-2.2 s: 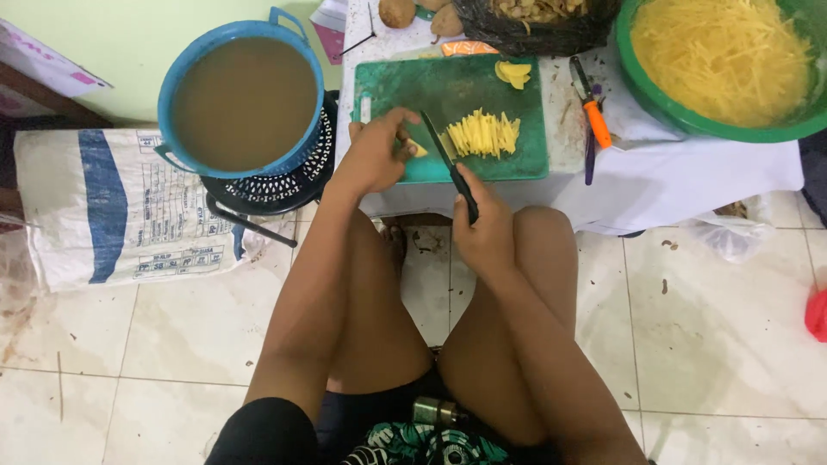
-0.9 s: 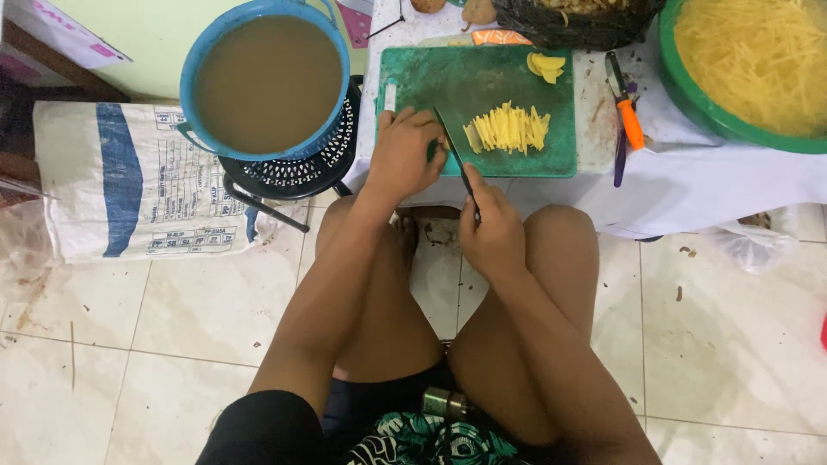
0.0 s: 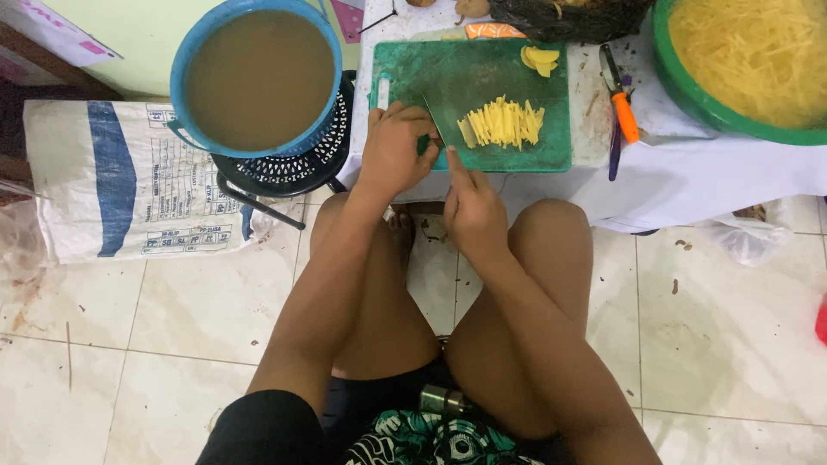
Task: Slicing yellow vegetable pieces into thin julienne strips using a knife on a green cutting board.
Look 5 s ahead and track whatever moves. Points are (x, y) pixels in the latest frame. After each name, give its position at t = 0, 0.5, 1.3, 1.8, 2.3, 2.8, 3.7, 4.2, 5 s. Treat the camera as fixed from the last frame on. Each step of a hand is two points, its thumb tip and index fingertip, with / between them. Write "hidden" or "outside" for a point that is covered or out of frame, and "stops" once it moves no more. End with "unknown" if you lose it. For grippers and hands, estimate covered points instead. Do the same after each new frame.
black-handled kitchen knife: (446, 147) (456, 152) (449, 152) (468, 142) (451, 155) (447, 155) (447, 154) (443, 145) (446, 157)
right hand: (458, 185)/(451, 147) (470, 191)/(462, 156) (462, 191)/(453, 154) (474, 185)/(471, 147) (465, 193)/(454, 158) (458, 194)/(451, 157) (461, 194)/(451, 158) (457, 181)/(447, 143) (462, 193)/(453, 156)

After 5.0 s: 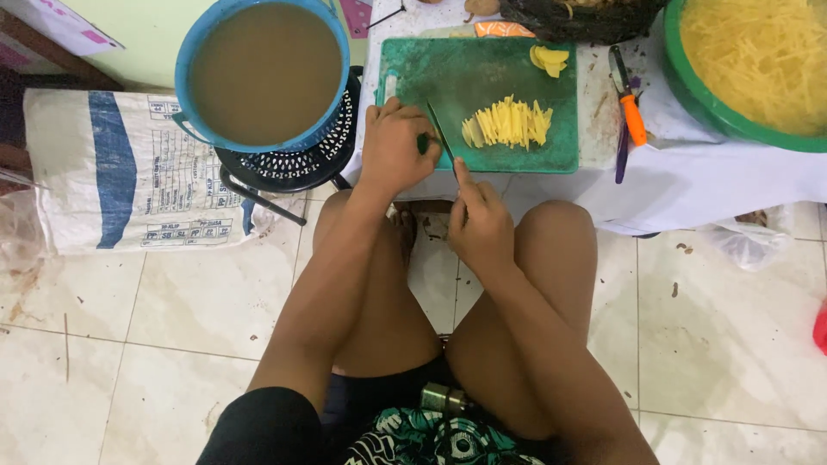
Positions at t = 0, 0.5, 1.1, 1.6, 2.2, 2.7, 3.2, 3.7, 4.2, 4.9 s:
black-handled kitchen knife: (452, 158) (450, 152) (460, 155) (476, 148) (493, 148) (518, 132) (609, 130) (600, 130) (581, 128) (463, 166)
yellow potato slice: hidden hidden hidden hidden hidden hidden hidden hidden (512, 45) (435, 144)
left hand: (434, 145)/(432, 142) (435, 142)/(434, 142) (428, 132)/(423, 131) (456, 137)/(461, 128) (492, 142)/(494, 131) (473, 122)/(474, 75) (532, 79)/(541, 63) (541, 69)/(539, 59) (501, 57)/(495, 55) (426, 150)/(429, 139)
right hand: (467, 194)/(460, 157) (461, 191)/(456, 152) (475, 185)/(465, 149) (488, 188)/(476, 153) (502, 193)/(490, 166) (521, 175)/(535, 145) (599, 171)/(614, 148) (590, 169)/(604, 146) (576, 166)/(588, 141) (479, 196)/(476, 170)

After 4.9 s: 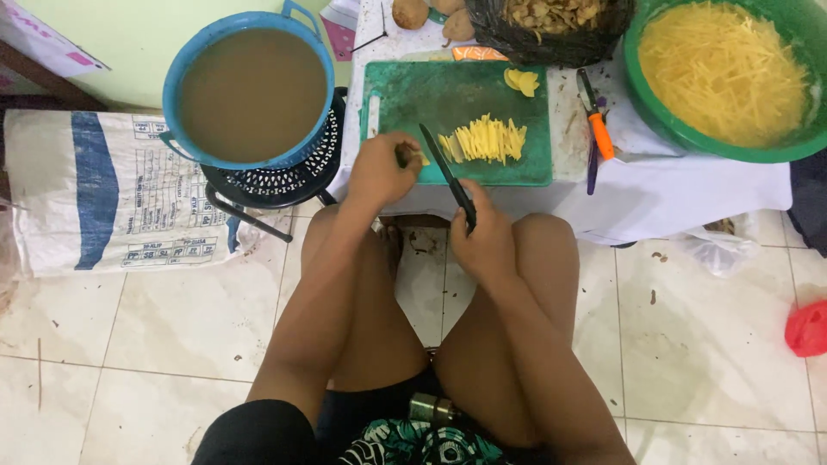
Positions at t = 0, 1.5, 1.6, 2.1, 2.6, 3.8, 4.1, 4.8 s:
black-handled kitchen knife: (450, 178) (433, 165) (434, 164) (437, 174) (437, 178) (435, 175) stops
right hand: (466, 207)/(462, 182) (445, 204)/(439, 165) (447, 203)/(440, 165) (449, 212)/(442, 176) (449, 216)/(441, 177) (448, 214)/(440, 176) stops

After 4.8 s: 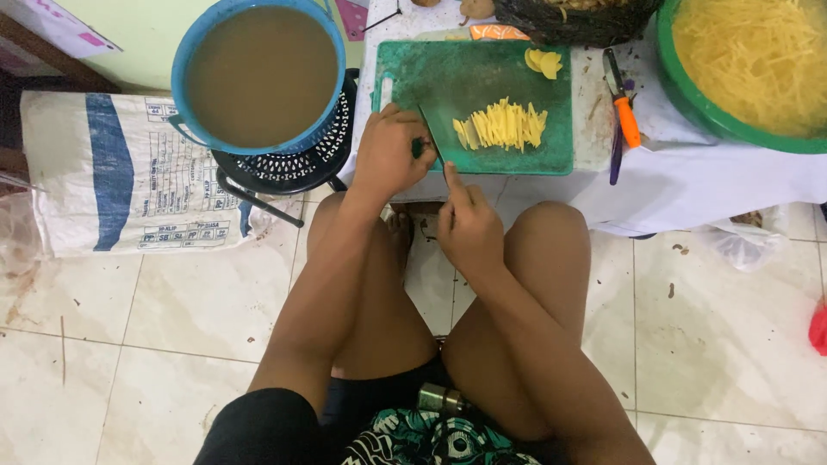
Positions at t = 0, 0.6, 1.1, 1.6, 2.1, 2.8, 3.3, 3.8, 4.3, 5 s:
black-handled kitchen knife: (442, 160) (438, 158) (450, 153) (436, 161) (441, 158) (455, 157) (482, 154) (481, 153) (512, 136) (598, 142)
left hand: (428, 149)/(425, 148) (427, 148)/(425, 145) (422, 148)/(420, 146) (415, 145)/(416, 144) (423, 148)/(425, 146) (402, 131)/(404, 123) (472, 143)/(470, 136) (490, 143)/(485, 136) (442, 115)/(438, 84) (545, 66)/(556, 60)
right hand: (456, 199)/(450, 163) (452, 198)/(446, 159) (461, 194)/(459, 154) (450, 202)/(444, 164) (454, 196)/(448, 157) (472, 190)/(466, 154) (497, 192)/(483, 164) (496, 193)/(477, 163) (521, 180)/(530, 148) (605, 185)/(607, 162)

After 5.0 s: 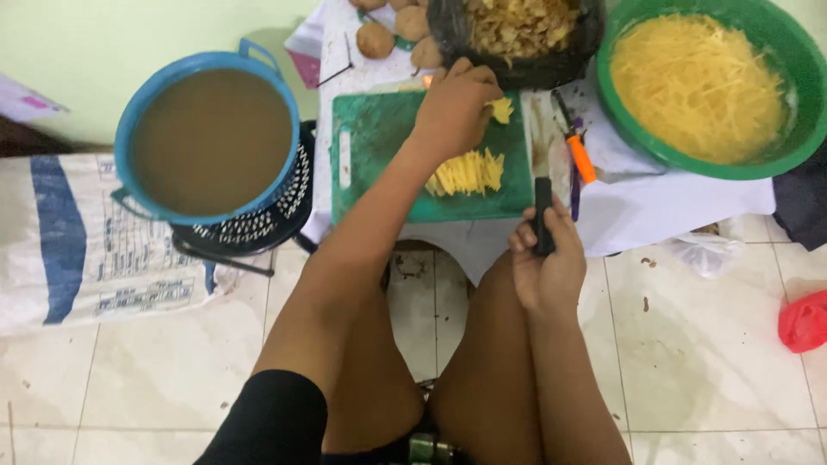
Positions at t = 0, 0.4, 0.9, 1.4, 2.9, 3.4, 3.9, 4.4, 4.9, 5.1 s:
black-handled kitchen knife: (541, 174) (543, 181) (541, 181) (543, 181) (423, 212) (425, 220) (412, 223) (411, 226) (405, 213) (420, 220)
small stack of yellow potato slices: (499, 108) (507, 114) (510, 115) hidden (367, 142) stops
left hand: (486, 108)/(496, 102) (497, 122)/(503, 114) (497, 123)/(508, 112) (494, 117)/(510, 105) (386, 197)/(395, 185) (396, 198)/(394, 192) (394, 200)/(394, 198) stops
right hand: (552, 215)/(552, 192) (554, 219)/(551, 199) (552, 220)/(547, 197) (555, 219)/(550, 197) (443, 239)/(439, 215) (441, 252)/(439, 218) (425, 265)/(416, 230) (426, 267)/(413, 231) (421, 252)/(408, 216) (432, 261)/(425, 224)

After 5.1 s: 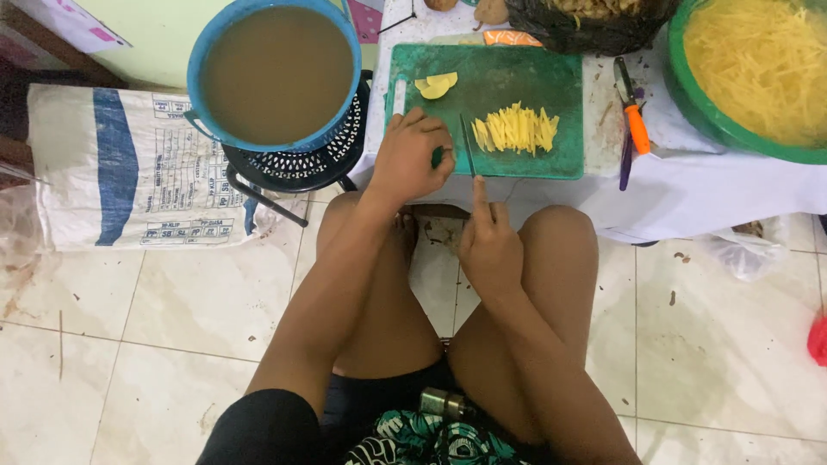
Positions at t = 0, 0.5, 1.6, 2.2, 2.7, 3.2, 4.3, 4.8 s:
black-handled kitchen knife: (473, 173) (459, 174) (457, 174) (469, 165) (460, 170) (456, 162) (453, 161) (467, 161)
left hand: (447, 154)/(445, 153) (447, 152)/(445, 152) (444, 153)/(441, 153) (443, 155)/(442, 153) (445, 153)/(444, 152) (446, 152)/(443, 152) (432, 137)/(433, 139) (437, 141)/(436, 139)
right hand: (479, 217)/(478, 178) (468, 221)/(461, 180) (466, 220)/(460, 177) (476, 206)/(473, 168) (471, 211)/(462, 173) (467, 204)/(460, 166) (467, 202)/(460, 163) (476, 199)/(472, 162)

